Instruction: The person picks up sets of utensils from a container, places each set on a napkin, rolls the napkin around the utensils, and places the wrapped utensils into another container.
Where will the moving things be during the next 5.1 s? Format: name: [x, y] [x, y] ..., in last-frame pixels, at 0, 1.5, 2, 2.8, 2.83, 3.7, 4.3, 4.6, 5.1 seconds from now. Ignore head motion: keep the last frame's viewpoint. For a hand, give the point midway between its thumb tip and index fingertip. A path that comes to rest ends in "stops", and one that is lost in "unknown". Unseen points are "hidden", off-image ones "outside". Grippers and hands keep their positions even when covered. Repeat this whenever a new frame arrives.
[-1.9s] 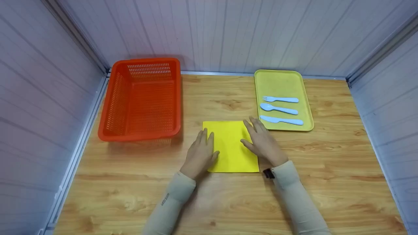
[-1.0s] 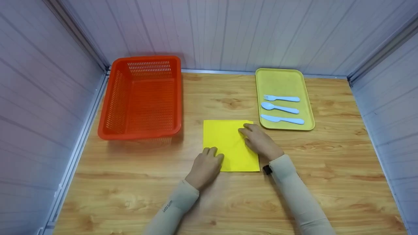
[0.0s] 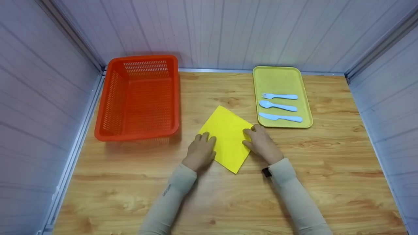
pale blue plastic knife: [281, 117] [281, 117] [281, 117] [277, 117] [277, 117] [258, 112] [230, 116] [224, 118] [223, 118]
left hand: [211, 144] [218, 137] [244, 130] [262, 131] [262, 131] [233, 134] [213, 137] stops
right hand: [241, 136] [247, 131] [274, 119] [279, 116] [278, 116] [259, 114] [231, 116] [225, 118] [224, 120]

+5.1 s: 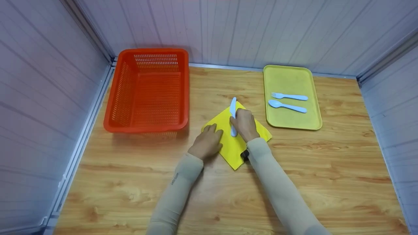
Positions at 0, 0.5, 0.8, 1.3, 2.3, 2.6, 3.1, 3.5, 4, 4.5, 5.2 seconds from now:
pale blue plastic spoon: [287, 106] [287, 106] [287, 106] [287, 106] [283, 104] [283, 104] [272, 102] [256, 109] [241, 115] stops
left hand: [219, 137] [219, 136] [219, 135] [244, 127] [268, 130] [268, 129] [247, 129] [228, 133] [224, 137] stops
right hand: [232, 118] [232, 118] [232, 116] [259, 108] [282, 104] [283, 103] [270, 105] [253, 109] [239, 114] stops

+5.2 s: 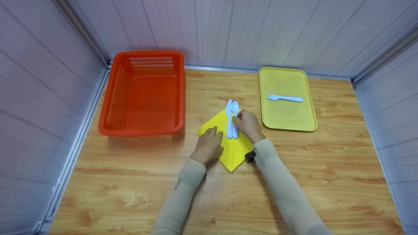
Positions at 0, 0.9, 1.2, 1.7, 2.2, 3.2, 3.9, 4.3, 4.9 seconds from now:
pale blue plastic fork: [285, 98] [285, 98] [285, 98] [281, 97] [279, 97] [253, 104] [243, 115] stops
left hand: [220, 139] [238, 128] [256, 129] [269, 132] [267, 133] [235, 131] [220, 138] stops
right hand: [233, 116] [252, 106] [269, 104] [279, 97] [280, 97] [252, 107] [240, 115] stops

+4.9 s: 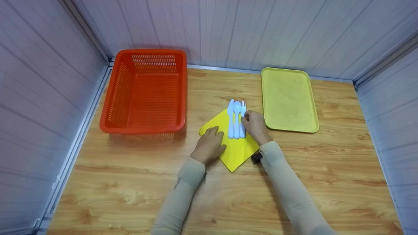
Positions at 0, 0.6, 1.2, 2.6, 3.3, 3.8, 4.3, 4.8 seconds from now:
yellow napkin: [234, 142] [234, 142] [238, 138] [242, 136] [242, 135] [241, 130] [241, 122] [240, 123]
pale blue plastic fork: [243, 116] [244, 117] [250, 109] stops
left hand: [222, 138] [221, 140] [215, 145] [214, 137] [215, 136] [215, 134] [214, 129] [210, 129]
right hand: [240, 115] [242, 119] [248, 145] [248, 141] [249, 140] [250, 137] stops

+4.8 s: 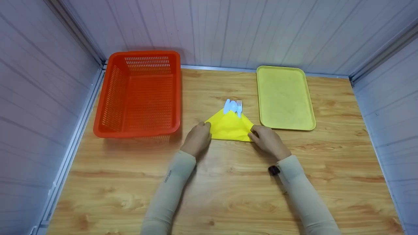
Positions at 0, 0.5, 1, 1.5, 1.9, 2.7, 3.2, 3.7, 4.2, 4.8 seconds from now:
left hand: [206, 130] [205, 129] [210, 130] [232, 135] [233, 136] stops

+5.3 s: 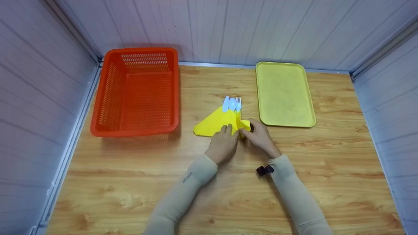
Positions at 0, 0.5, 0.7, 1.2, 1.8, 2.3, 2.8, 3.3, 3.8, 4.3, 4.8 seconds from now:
left hand: [235, 134] [234, 136] [233, 136] [229, 137] [221, 134] [227, 142] [223, 140] [221, 138] [206, 127] [202, 126] [210, 126]
right hand: [240, 127] [236, 126] [239, 125] [235, 128] [233, 128] [232, 128] [228, 128] [223, 130] stops

